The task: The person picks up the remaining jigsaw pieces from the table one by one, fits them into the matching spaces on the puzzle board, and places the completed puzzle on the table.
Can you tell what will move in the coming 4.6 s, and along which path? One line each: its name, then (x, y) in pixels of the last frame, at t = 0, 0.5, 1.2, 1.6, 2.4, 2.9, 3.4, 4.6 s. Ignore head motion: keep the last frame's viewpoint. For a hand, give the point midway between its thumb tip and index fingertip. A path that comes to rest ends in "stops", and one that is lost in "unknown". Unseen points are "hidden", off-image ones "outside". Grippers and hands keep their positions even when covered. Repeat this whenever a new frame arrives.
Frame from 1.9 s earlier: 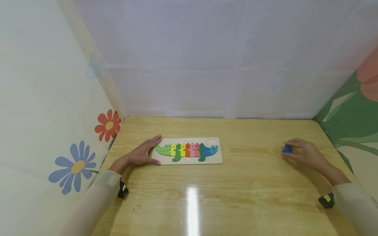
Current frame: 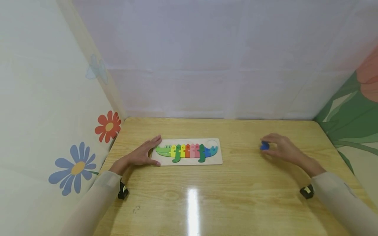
dark blue puzzle piece: (265, 146) (258, 145) (250, 144) (245, 144) (237, 142) (232, 140) (227, 141) (217, 141)
right hand: (256, 146) (249, 145) (241, 145) (237, 144) (228, 143) (223, 142) (218, 142) (209, 143)

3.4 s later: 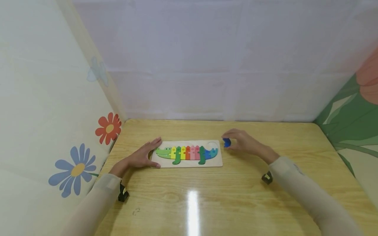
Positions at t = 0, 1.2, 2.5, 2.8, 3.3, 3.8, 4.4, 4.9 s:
dark blue puzzle piece: (227, 143) (217, 143) (215, 144) stops
right hand: (218, 144) (209, 145) (206, 147) stops

